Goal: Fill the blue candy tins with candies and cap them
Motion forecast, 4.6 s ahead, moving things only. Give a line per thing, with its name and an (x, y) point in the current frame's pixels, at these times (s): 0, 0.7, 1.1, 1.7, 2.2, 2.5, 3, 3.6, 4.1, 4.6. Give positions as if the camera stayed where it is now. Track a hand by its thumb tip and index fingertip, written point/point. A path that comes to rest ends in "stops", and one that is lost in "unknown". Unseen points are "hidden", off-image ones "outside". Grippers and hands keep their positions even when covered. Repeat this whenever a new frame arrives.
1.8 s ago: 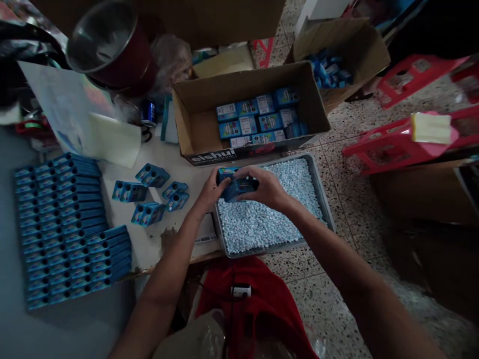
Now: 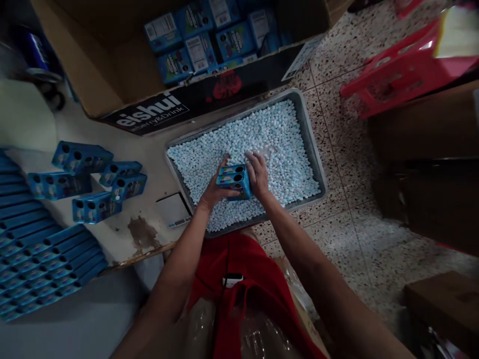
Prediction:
pair of blue candy tins: hidden (226, 181) (222, 182) (218, 181) (215, 176) (209, 163) (221, 160) (216, 184) (206, 186) (204, 181)
right hand: (248, 162)/(246, 154) (278, 148)/(261, 152) (268, 160)/(244, 162) (259, 157)/(241, 172) (244, 155)/(238, 166) (261, 123)/(268, 112) (235, 144)/(236, 141) (235, 145)/(230, 152) (238, 155)/(226, 169) (233, 159)/(217, 174)

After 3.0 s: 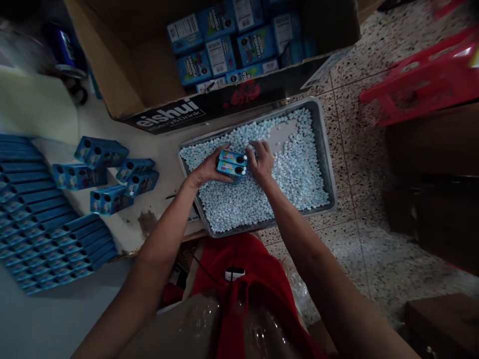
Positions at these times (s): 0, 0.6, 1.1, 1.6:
pair of blue candy tins: (232, 164) (227, 188) (216, 189) (214, 183)
left hand: (231, 184)/(231, 146) (232, 206)/(227, 176) (222, 198)/(212, 178) (223, 192)/(211, 176)
right hand: (247, 149)/(248, 145) (248, 151)/(242, 157) (254, 167)/(239, 178) (249, 170)/(231, 181)

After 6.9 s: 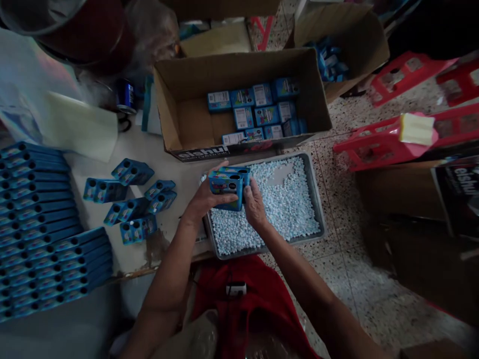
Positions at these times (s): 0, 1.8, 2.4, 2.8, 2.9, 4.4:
blue candy tin: (226, 190) (264, 210) (250, 209) (245, 210) (245, 211) (235, 196)
blue candy tin: (233, 176) (269, 200) (250, 199) (244, 200) (243, 201) (238, 188)
left hand: (236, 198)/(229, 166) (271, 226)/(267, 190) (260, 214)/(249, 195) (254, 216)/(242, 196) (253, 215)/(240, 195) (242, 209)/(238, 182)

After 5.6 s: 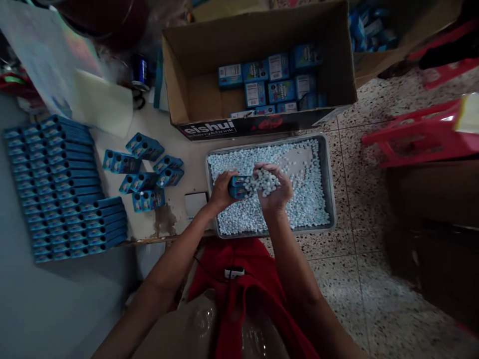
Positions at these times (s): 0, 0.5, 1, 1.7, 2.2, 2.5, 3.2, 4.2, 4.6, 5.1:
blue candy tin: (240, 191) (241, 191) (232, 193) (235, 190) (239, 187) (243, 194) (235, 192) (96, 147) (106, 150) (106, 150)
blue candy tin: (240, 182) (239, 180) (229, 183) (233, 181) (237, 177) (241, 185) (230, 184) (85, 142) (94, 145) (94, 145)
left hand: (242, 195)/(237, 175) (249, 198)/(236, 177) (240, 201)/(226, 179) (236, 196)/(231, 175) (237, 194)/(236, 175) (238, 199)/(240, 180) (238, 199)/(226, 181) (104, 137)/(81, 139) (84, 116)/(69, 102) (229, 97)/(232, 75)
right hand: (279, 171)/(267, 172) (266, 177)/(250, 182) (246, 211)/(249, 194) (276, 172)/(269, 179) (265, 165)/(257, 173) (267, 162)/(260, 174) (273, 189)/(275, 191) (253, 96)/(258, 100) (249, 79)/(252, 75) (245, 82)/(253, 70)

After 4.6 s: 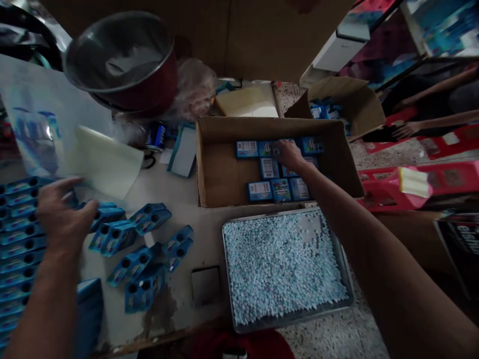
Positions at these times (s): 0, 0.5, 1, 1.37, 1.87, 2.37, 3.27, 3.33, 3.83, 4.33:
blue candy tin: (247, 149) (249, 150) (254, 155) (259, 163) (258, 230) (263, 239) (278, 262) (276, 259) (284, 310) (267, 236)
blue candy tin: (268, 149) (267, 150) (284, 158) (318, 199) (293, 240) (304, 276) (299, 275) (297, 273) (284, 323) (265, 249)
left hand: (106, 195)/(90, 180) (249, 163)/(253, 146) (247, 172)/(245, 149) (261, 186)/(259, 157) (260, 251)/(269, 224) (269, 249)/(266, 240) (296, 291)/(276, 249) (296, 288)/(274, 248) (293, 352)/(272, 307) (273, 265)/(266, 237)
right hand: (271, 154)/(273, 151) (263, 152)/(270, 144) (292, 167)/(284, 154) (319, 216)/(319, 204) (305, 238)/(302, 238) (311, 283)/(303, 267) (294, 278)/(299, 268) (297, 277)/(303, 266) (290, 338)/(278, 300) (333, 267)/(335, 261)

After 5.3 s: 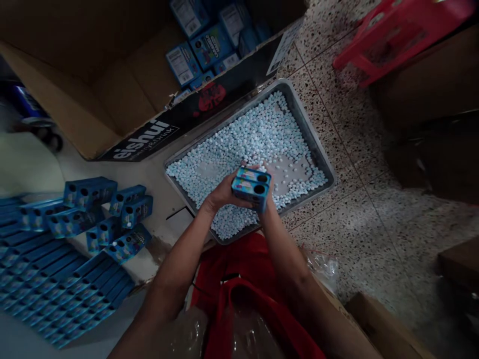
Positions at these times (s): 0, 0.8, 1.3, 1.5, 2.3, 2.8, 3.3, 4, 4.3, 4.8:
blue candy tin: (253, 177) (221, 185) (221, 185) (213, 180) (231, 160) (235, 183) (220, 187) (215, 184) (205, 186) (204, 184)
blue candy tin: (250, 190) (225, 196) (226, 195) (217, 190) (229, 171) (238, 198) (226, 197) (220, 194) (212, 195) (212, 194)
left hand: (251, 209)/(254, 174) (229, 197)/(217, 179) (229, 196)/(216, 180) (222, 193)/(211, 178) (228, 189)/(226, 153) (239, 203)/(231, 176) (227, 198)/(216, 180) (228, 198)/(210, 181) (221, 200)/(202, 182) (224, 199)/(198, 178)
right hand: (243, 167)/(236, 167) (262, 166)/(246, 173) (247, 173)/(242, 188) (232, 191)/(224, 203) (234, 140)/(231, 136) (255, 144)/(244, 152) (252, 161)/(234, 176) (237, 182)/(221, 192) (237, 199)/(234, 194) (235, 176)/(238, 172)

